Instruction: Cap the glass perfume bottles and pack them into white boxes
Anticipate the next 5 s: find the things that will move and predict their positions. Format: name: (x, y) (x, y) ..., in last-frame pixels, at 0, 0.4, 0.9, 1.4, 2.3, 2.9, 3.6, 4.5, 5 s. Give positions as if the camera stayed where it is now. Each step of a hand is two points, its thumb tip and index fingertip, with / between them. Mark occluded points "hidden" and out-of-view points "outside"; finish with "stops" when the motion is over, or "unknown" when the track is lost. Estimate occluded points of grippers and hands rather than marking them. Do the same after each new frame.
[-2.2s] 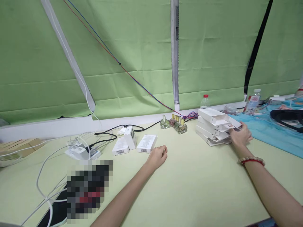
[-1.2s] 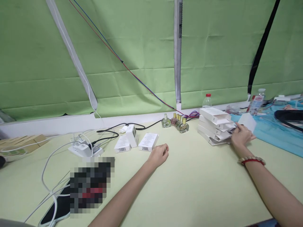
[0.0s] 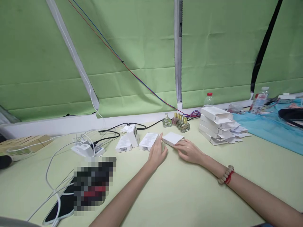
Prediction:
plain white cardboard insert: (173, 139) (174, 148) (174, 149) (177, 141) (171, 143) stops
left hand: (165, 146)/(162, 133) (166, 149)/(169, 147) (163, 149)/(169, 141) (168, 146)/(169, 140) (175, 152)/(169, 138) (174, 151)/(162, 133) (174, 150)/(165, 135) (175, 153)/(165, 133) (175, 152)/(166, 134)
right hand: (179, 151)/(171, 147) (180, 148)/(175, 147) (179, 153)/(173, 143) (187, 135)/(181, 135) (176, 151)/(174, 140) (176, 150)/(175, 147) (178, 150)/(173, 140) (178, 147)/(177, 137) (176, 149)/(175, 140)

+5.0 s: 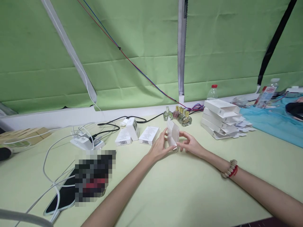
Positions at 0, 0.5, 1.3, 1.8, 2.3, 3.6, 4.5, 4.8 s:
plain white cardboard insert: (173, 134) (176, 136) (179, 138) (180, 138) (181, 139) (183, 139) (185, 137) (185, 135)
left hand: (175, 146)/(167, 128) (177, 151)/(171, 130) (178, 154)/(174, 132) (179, 154)/(174, 131) (179, 156)/(175, 132) (180, 160)/(177, 133) (178, 149)/(178, 136) (178, 147)/(173, 133)
right hand: (177, 143)/(175, 134) (177, 145)/(175, 132) (177, 147)/(175, 135) (177, 143)/(176, 137) (177, 144)/(176, 137) (180, 138)/(178, 139) (180, 143)/(177, 139) (179, 141)/(178, 139)

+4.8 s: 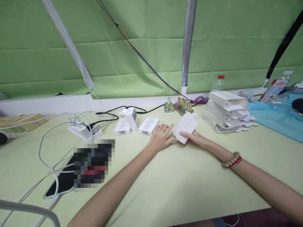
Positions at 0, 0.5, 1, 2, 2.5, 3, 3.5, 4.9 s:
plain white cardboard insert: (186, 127) (184, 131) (187, 127) (189, 124) (188, 125) (188, 126) (186, 128) (193, 122)
white perfume box with flower print: (149, 125) (148, 125) (157, 129) (169, 130) (173, 128) (171, 130) (172, 127) (174, 126)
left hand: (177, 139)/(174, 125) (165, 131)/(156, 121) (166, 132)/(159, 122) (169, 138)/(167, 127) (172, 140)/(171, 129) (171, 135)/(166, 122) (171, 134)/(164, 120) (168, 135)/(177, 127)
right hand: (179, 133)/(178, 131) (177, 139)/(177, 134) (179, 130)/(180, 132) (190, 119)/(182, 127) (183, 123)/(181, 127) (183, 126)/(181, 124) (180, 129)/(180, 126) (199, 117)/(192, 119)

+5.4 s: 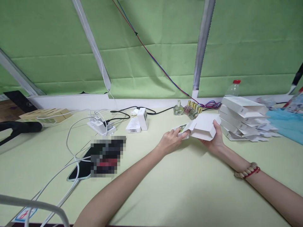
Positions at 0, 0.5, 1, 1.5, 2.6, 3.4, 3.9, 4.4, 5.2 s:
plain white cardboard insert: (205, 127) (204, 125) (201, 128) (202, 126) (205, 124) (198, 123) (188, 122) (188, 123) (186, 125)
white perfume box with flower print: (182, 131) (177, 134) (174, 133) (177, 131) (180, 130) (186, 134) (183, 138) (184, 138) (185, 136)
left hand: (178, 137)/(187, 131) (183, 141)/(187, 135) (185, 141)/(186, 134) (181, 139)/(185, 135) (184, 139)/(186, 135) (188, 141)/(186, 135) (179, 133)/(172, 128) (180, 134)/(173, 126) (178, 132)/(180, 127)
right hand: (212, 120)/(204, 121) (199, 128)/(199, 126) (198, 127)/(194, 126) (196, 128)/(193, 125) (195, 128)/(193, 127) (188, 136)/(194, 124) (186, 139)/(200, 119) (190, 137)/(201, 115) (190, 137)/(189, 127)

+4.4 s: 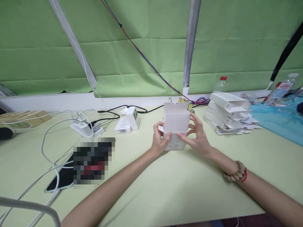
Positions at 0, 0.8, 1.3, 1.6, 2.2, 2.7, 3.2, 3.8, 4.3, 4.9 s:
white perfume box with flower print: (174, 137) (175, 135) (174, 135) (174, 134) (173, 129) (184, 128) (176, 123) (149, 134) (170, 129) (168, 127)
left hand: (170, 132)/(163, 124) (168, 131)/(170, 126) (166, 130)/(167, 127) (166, 131)/(166, 129) (173, 131)/(166, 119) (174, 136)/(179, 132) (172, 133)/(170, 120) (151, 120)/(154, 129) (161, 119)/(167, 123) (164, 123)/(156, 116)
right hand: (180, 135)/(190, 113) (180, 135)/(179, 125) (180, 134)/(178, 127) (180, 135)/(178, 128) (177, 137)/(183, 116) (179, 136)/(176, 129) (181, 135)/(181, 128) (182, 135)/(181, 128) (174, 150)/(174, 124) (179, 130)/(175, 123)

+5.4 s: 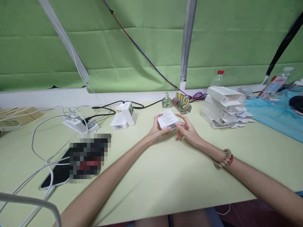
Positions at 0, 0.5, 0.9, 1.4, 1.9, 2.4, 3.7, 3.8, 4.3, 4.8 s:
white perfume box with flower print: (168, 120) (170, 117) (176, 117) (172, 136) (172, 138) (173, 146) (175, 141) (175, 141) (175, 145) (174, 139)
left hand: (171, 128)/(163, 114) (174, 133)/(164, 112) (159, 119)/(153, 113) (170, 124)/(164, 119) (170, 125)/(167, 120) (170, 125)/(169, 129) (173, 131)/(170, 118) (173, 131)/(170, 119) (174, 134)/(172, 123) (170, 124)/(167, 121)
right hand: (176, 124)/(176, 115) (177, 132)/(174, 117) (185, 116)/(188, 109) (178, 122)/(179, 118) (176, 125)/(175, 122) (178, 122)/(173, 123) (180, 119)/(176, 120) (180, 119)/(175, 120) (178, 123)/(174, 124) (178, 123)/(176, 119)

